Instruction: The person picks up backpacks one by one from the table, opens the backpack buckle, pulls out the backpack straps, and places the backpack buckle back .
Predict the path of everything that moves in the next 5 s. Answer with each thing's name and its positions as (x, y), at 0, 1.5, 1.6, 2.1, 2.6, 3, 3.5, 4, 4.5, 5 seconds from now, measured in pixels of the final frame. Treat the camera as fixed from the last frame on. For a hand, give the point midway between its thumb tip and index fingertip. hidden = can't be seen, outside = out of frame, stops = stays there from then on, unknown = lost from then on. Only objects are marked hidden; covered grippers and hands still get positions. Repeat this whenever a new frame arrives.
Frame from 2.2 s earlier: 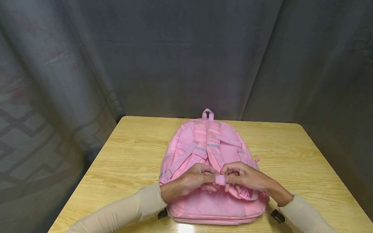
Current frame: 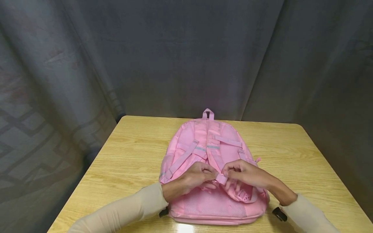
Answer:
left hand: (221, 178) (219, 174) (219, 173) (219, 171) (218, 171) (218, 170) (220, 174) (219, 173) (218, 171) (218, 169)

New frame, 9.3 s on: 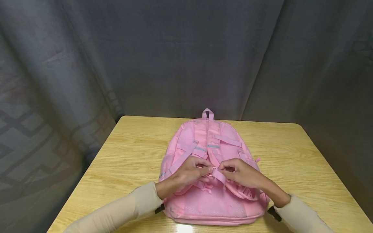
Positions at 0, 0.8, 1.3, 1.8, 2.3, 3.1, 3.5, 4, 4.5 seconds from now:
left hand: (217, 172) (214, 170) (216, 172) (217, 174) (215, 174) (215, 171) (217, 173) (213, 177) (210, 179)
right hand: (222, 177) (230, 177) (227, 181) (223, 179) (230, 179) (235, 178) (231, 176) (229, 176) (223, 178)

